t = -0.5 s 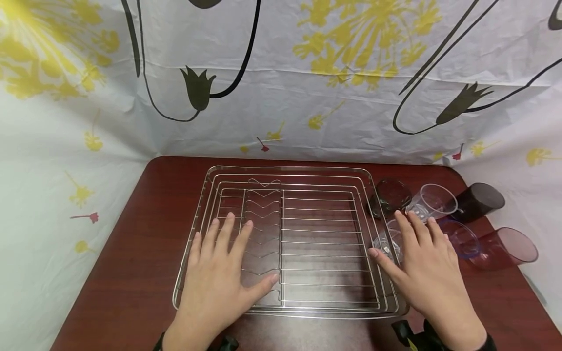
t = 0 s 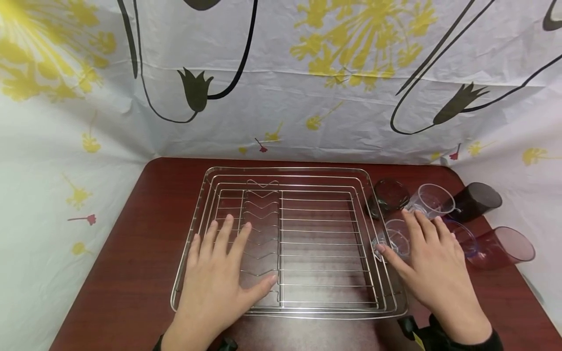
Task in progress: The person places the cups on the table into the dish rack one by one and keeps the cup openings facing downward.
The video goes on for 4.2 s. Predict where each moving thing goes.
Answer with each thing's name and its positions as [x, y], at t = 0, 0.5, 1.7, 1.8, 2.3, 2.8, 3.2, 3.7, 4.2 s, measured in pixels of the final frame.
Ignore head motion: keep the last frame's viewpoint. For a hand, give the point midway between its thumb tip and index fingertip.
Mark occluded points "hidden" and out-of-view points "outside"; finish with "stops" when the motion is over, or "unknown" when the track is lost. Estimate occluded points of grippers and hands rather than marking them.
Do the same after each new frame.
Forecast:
blue translucent cup: [463, 237] [463, 237] [463, 237] [463, 237] [463, 237] [463, 237] [463, 237] [463, 237] [444, 238]
right hand: [397, 228] [410, 223] [441, 219] [443, 219] [448, 224] stops

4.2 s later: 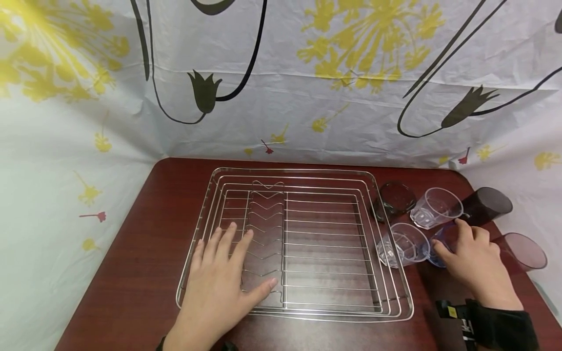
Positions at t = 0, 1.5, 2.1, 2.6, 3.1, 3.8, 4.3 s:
blue translucent cup: [446, 240] [453, 244] [456, 249] [450, 255] [442, 260] hidden hidden
right hand: [453, 230] [470, 226] [470, 217] [463, 217] [455, 215] [428, 213] [420, 212]

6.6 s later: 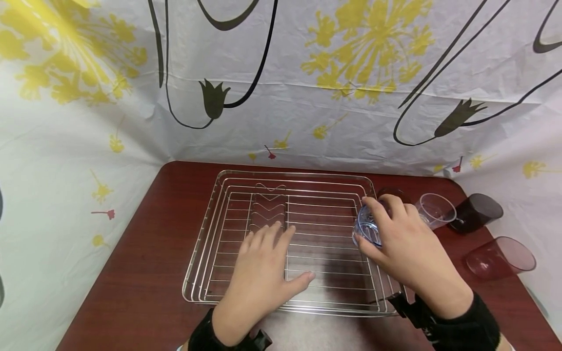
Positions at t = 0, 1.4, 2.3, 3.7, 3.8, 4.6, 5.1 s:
blue translucent cup: [370, 224] [339, 246] [324, 260] [319, 255] [319, 253] [322, 249] [315, 242]
left hand: [307, 251] [319, 257] [318, 262] [309, 254] [310, 252] [325, 247] [324, 239]
right hand: [365, 218] [332, 242] [318, 259] [330, 258] [329, 256] [329, 250] [333, 246]

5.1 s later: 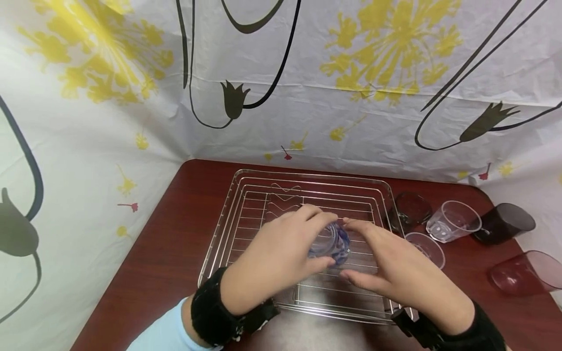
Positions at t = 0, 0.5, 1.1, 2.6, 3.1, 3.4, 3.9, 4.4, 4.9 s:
blue translucent cup: [328, 245] [327, 233] [327, 223] [326, 210] [325, 205] [325, 205] [319, 204] stops
left hand: [339, 242] [336, 229] [335, 217] [336, 202] [336, 197] [335, 195] [335, 189] [332, 193] [323, 212]
right hand: [348, 249] [361, 240] [365, 242] [373, 248] [375, 249] [376, 250] [376, 248] stops

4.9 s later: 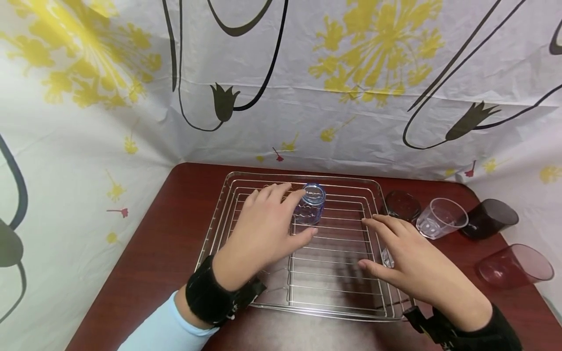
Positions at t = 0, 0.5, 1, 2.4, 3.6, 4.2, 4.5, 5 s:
left hand: [314, 212] [304, 226] [302, 237] [296, 246] [297, 249] [297, 252] unknown

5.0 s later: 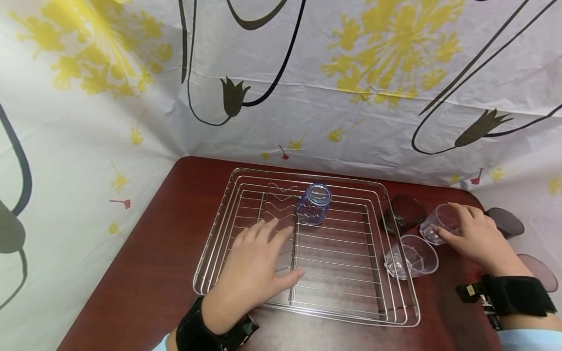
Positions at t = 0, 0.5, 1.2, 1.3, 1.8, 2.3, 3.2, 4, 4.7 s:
clear plastic cup: [441, 223] [441, 223] [441, 223] [441, 223] [436, 223] [436, 223] [449, 223] [466, 222] [449, 226]
right hand: [447, 216] [445, 215] [443, 213] [443, 213] [442, 212] [440, 212] [454, 213] [469, 211] [447, 216]

